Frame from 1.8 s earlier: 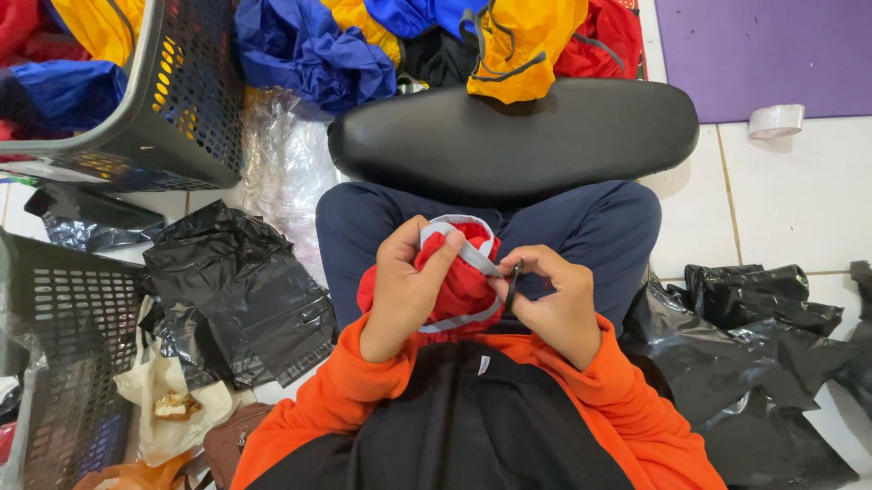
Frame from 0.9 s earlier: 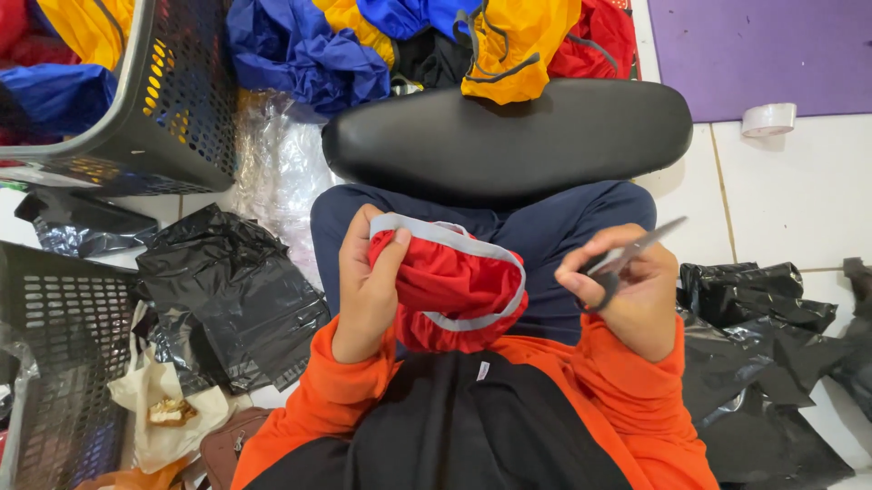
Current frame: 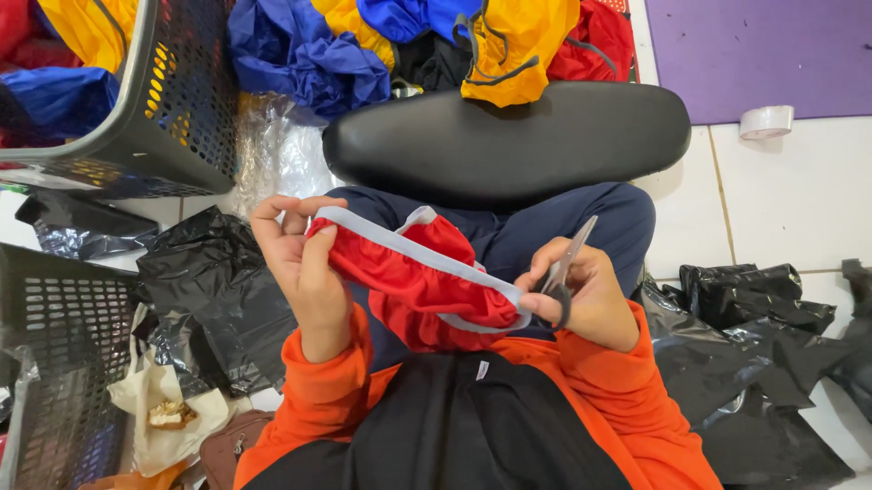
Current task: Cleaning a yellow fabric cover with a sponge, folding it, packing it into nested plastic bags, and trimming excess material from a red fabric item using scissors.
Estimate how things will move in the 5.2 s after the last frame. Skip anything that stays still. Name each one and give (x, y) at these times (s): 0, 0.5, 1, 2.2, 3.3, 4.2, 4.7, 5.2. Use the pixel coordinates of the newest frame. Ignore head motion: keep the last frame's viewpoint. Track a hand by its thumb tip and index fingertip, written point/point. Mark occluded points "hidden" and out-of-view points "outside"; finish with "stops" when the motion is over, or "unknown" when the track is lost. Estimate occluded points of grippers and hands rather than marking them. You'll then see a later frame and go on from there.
red fabric cover with grey elastic trim: (425, 286) (479, 269) (484, 267) (486, 299) (485, 294) (494, 292) (473, 276) (500, 297)
black-handled scissors: (565, 267) (560, 263) (536, 304) (587, 273) (622, 263) (558, 250) (502, 292) (644, 268)
left hand: (330, 221)/(295, 207) (518, 335)/(509, 238) (481, 238)/(483, 237) (497, 240)/(505, 263) (410, 231)/(429, 245) (537, 332)/(524, 228) (476, 238)/(483, 237) (450, 254)/(445, 262)
right hand: (520, 303)/(533, 281) (524, 296)/(538, 269) (482, 312)/(516, 288) (540, 316)/(548, 284) (573, 295)/(597, 260) (517, 280)/(533, 244) (466, 294)/(498, 273) (592, 311)/(616, 265)

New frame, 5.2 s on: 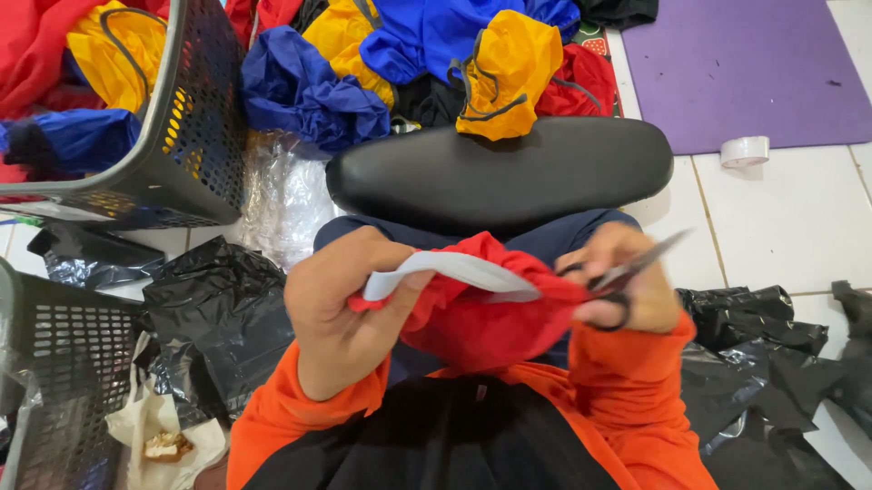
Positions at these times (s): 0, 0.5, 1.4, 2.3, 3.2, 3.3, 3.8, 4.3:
red fabric cover with grey elastic trim: (484, 308) (500, 279) (482, 297) (497, 295) (488, 296) (487, 296) (492, 294) (498, 276)
black-handled scissors: (620, 276) (578, 275) (613, 288) (582, 295) (568, 290) (573, 290) (575, 303) (554, 325)
left hand: (431, 265)/(427, 274) (496, 233)/(459, 271) (425, 237)/(412, 261) (534, 342)/(511, 240) (505, 293)/(504, 278) (500, 288)/(504, 272) (520, 298)/(520, 284) (502, 290)/(498, 299)
right hand: (575, 320)/(594, 275) (524, 295)/(549, 256) (569, 318)/(580, 286) (551, 322)/(549, 273) (531, 306)/(537, 259) (536, 310)/(541, 263) (531, 324)/(546, 275) (535, 349)/(548, 314)

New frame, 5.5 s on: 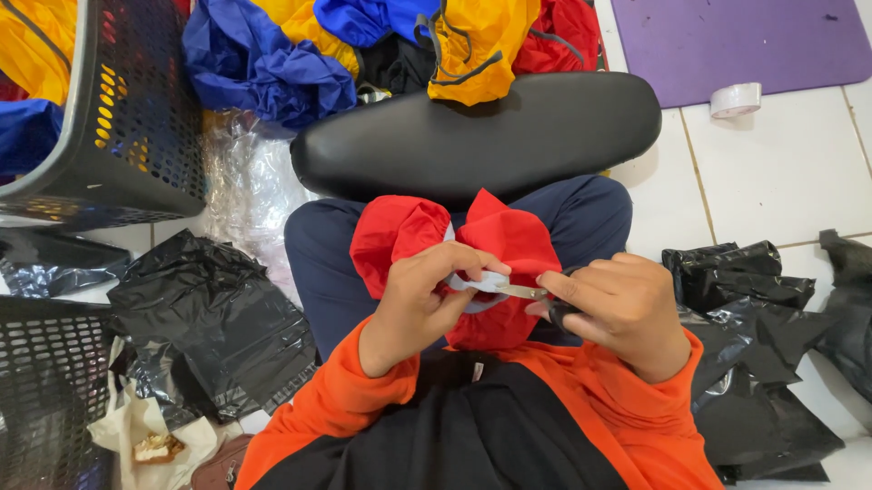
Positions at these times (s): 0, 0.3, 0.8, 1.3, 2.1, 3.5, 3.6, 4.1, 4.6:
red fabric cover with grey elastic trim: (477, 256) (478, 254) (478, 255) (473, 252) (471, 253) (446, 154) (454, 119) (436, 77) (425, 68)
black-handled scissors: (537, 295) (537, 293) (555, 294) (534, 305) (524, 291) (608, 61) (563, 27) outside (483, 20)
left hand: (483, 278)/(477, 282) (479, 278)/(476, 277) (481, 279)/(477, 280) (478, 266)/(478, 289) (472, 265)/(465, 284) (461, 81)/(445, 56) (448, 49)/(435, 27) (436, 29)/(445, 23) (426, 27)/(431, 18)
right hand: (544, 296)/(545, 276) (546, 294)/(540, 271) (542, 296)/(546, 278) (526, 310)/(538, 284) (541, 289)/(525, 263) (508, 89)/(567, 38) (486, 83)/(526, 5) (493, 25)/outside (487, 30)/(463, 54)

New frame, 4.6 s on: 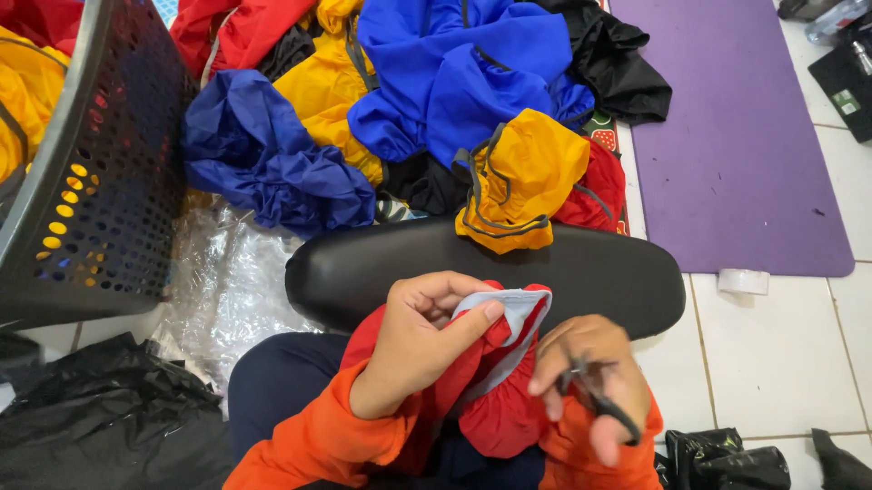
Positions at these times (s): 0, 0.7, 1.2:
red fabric cover with grey elastic trim: (484, 370) (443, 343) (447, 342)
black-handled scissors: (589, 388) (526, 338) (516, 330)
left hand: (491, 317)/(496, 298) (475, 308)/(483, 294) (470, 301)/(478, 288)
right hand: (617, 461)/(544, 389) (567, 346)/(512, 370) (552, 342)/(505, 363)

